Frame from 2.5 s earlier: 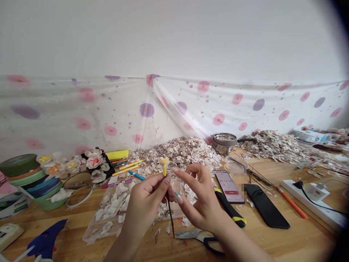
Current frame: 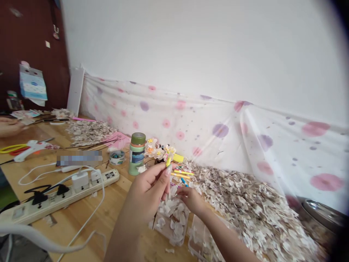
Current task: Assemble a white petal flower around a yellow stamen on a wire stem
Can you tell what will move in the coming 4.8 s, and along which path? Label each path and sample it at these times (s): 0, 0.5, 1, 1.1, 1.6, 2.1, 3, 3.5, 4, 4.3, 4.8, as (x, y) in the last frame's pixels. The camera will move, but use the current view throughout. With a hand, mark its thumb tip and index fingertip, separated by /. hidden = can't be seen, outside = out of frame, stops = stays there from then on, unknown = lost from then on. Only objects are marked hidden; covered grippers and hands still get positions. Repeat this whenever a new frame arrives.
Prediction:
white flower with yellow stamen on wire stem: (169, 158) (163, 154) (168, 155) (168, 155) (166, 154) (166, 155) (166, 155) (167, 155) (169, 156) stops
left hand: (173, 167)/(177, 169) (166, 161)/(165, 175) (171, 161)/(172, 169) (172, 162)/(172, 171) (171, 160)/(168, 173) (171, 160)/(169, 174) (170, 160)/(166, 176) (170, 161)/(169, 173) (172, 162)/(174, 168) stops
right hand: (174, 194)/(175, 194) (170, 191)/(171, 187) (177, 184)/(179, 183) (176, 185)/(178, 182) (172, 198)/(173, 194) (173, 191)/(175, 191) (174, 196)/(175, 191) (172, 210)/(169, 202) (169, 224)/(162, 223) (167, 222)/(161, 217) (168, 223)/(162, 223)

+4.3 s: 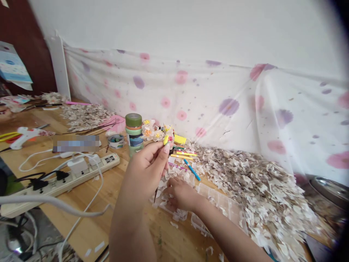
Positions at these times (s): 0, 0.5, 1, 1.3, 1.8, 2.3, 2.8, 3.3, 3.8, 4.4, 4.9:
white flower with yellow stamen on wire stem: (166, 138) (167, 138) (169, 138) (170, 138) (172, 138) (174, 139) (174, 138) (172, 138) (175, 139) (174, 138) (177, 139)
left hand: (169, 145)/(173, 149) (172, 145)/(174, 152) (173, 146)/(172, 159) (173, 145)/(174, 156) (176, 145)/(176, 156) (177, 147)/(179, 154) (176, 147)/(179, 154) (175, 146)/(179, 150) (178, 146)/(181, 150) (177, 146)/(180, 153) (180, 147)/(182, 154)
right hand: (171, 202)/(164, 197) (171, 202)/(165, 202) (168, 206)/(163, 208) (166, 203)/(162, 203) (175, 194)/(170, 193) (178, 200)/(174, 196) (187, 206)/(178, 204) (180, 197)/(175, 197) (180, 194)/(174, 194) (183, 201)/(175, 202) (186, 200)/(181, 202)

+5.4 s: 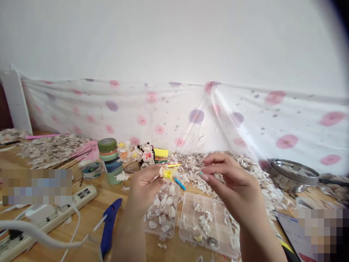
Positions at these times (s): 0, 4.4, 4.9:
white flower with yellow stamen on wire stem: (167, 174) (192, 199) (197, 197)
white petal: (202, 167) (202, 194) (205, 192)
left hand: (171, 174)/(171, 176) (199, 176)/(202, 199) (205, 190)/(195, 187)
right hand: (202, 174)/(201, 173) (214, 204)/(207, 194) (213, 203)/(208, 192)

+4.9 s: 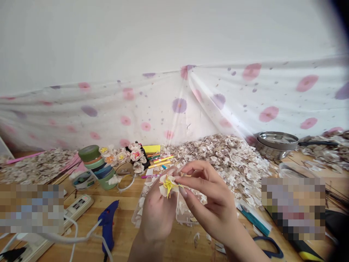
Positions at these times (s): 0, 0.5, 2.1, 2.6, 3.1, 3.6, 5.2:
white flower with yellow stamen on wire stem: (168, 186) (171, 189) (184, 200) (174, 176) (128, 194) (101, 197) (138, 158)
blue hot glue gun: (107, 221) (107, 221) (107, 221) (107, 221) (107, 221) hidden (220, 204)
white petal: (174, 180) (177, 187) (193, 201) (183, 223) (178, 235) (175, 242) (173, 243)
left hand: (177, 179)/(170, 177) (166, 175)/(172, 170) (177, 197)/(177, 192) (163, 180)/(171, 176) (123, 202)/(134, 189) (91, 216)/(101, 197) (138, 172)/(142, 183)
right hand: (184, 189)/(173, 181) (179, 194)/(173, 183) (193, 199)/(207, 216) (201, 211)/(217, 230) (171, 248)/(177, 257) (178, 241)/(182, 248) (186, 193)/(188, 206)

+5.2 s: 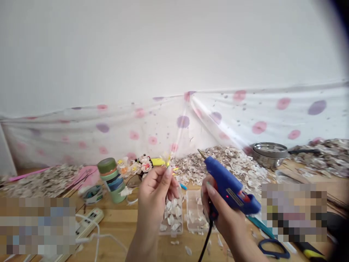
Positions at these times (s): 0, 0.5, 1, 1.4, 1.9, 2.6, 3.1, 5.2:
white flower with yellow stamen on wire stem: (168, 161) (180, 163) (180, 164) (179, 164) (180, 164) (180, 164) (180, 165) (143, 180)
blue hot glue gun: (228, 186) (212, 195) (206, 192) (206, 192) (207, 194) (207, 194) (207, 194) (126, 233)
left hand: (172, 169)/(171, 180) (185, 167)/(182, 175) (184, 168)/(182, 180) (184, 168)/(182, 181) (185, 169)/(182, 181) (184, 170)/(181, 182) (183, 170)/(182, 181) (146, 192)/(145, 199)
right hand: (203, 185)/(204, 198) (200, 192)/(205, 197) (195, 191)/(204, 198) (195, 189)/(204, 198) (194, 190)/(203, 198) (195, 192)/(204, 199) (195, 191)/(203, 199) outside/(146, 236)

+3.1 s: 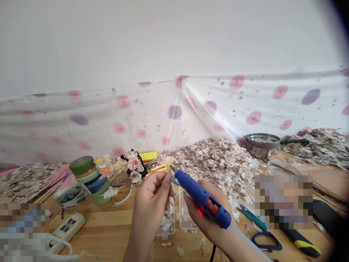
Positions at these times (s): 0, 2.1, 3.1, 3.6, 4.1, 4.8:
white flower with yellow stamen on wire stem: (168, 164) (112, 194) (166, 171) (180, 190) (193, 198) (191, 199)
blue hot glue gun: (201, 198) (108, 242) stops
white petal: (181, 252) hidden (182, 258) (214, 187) (207, 195) (198, 201)
left hand: (173, 172)/(171, 184) (117, 211)/(116, 220) (168, 182)/(166, 188) (169, 197)/(169, 212) (176, 202)/(182, 212) (176, 202)/(179, 213)
right hand: (187, 195)/(197, 205) outside/(131, 245) (190, 259)/(184, 261) (212, 187)/(215, 188) (202, 196)/(210, 193) (195, 201)/(202, 202)

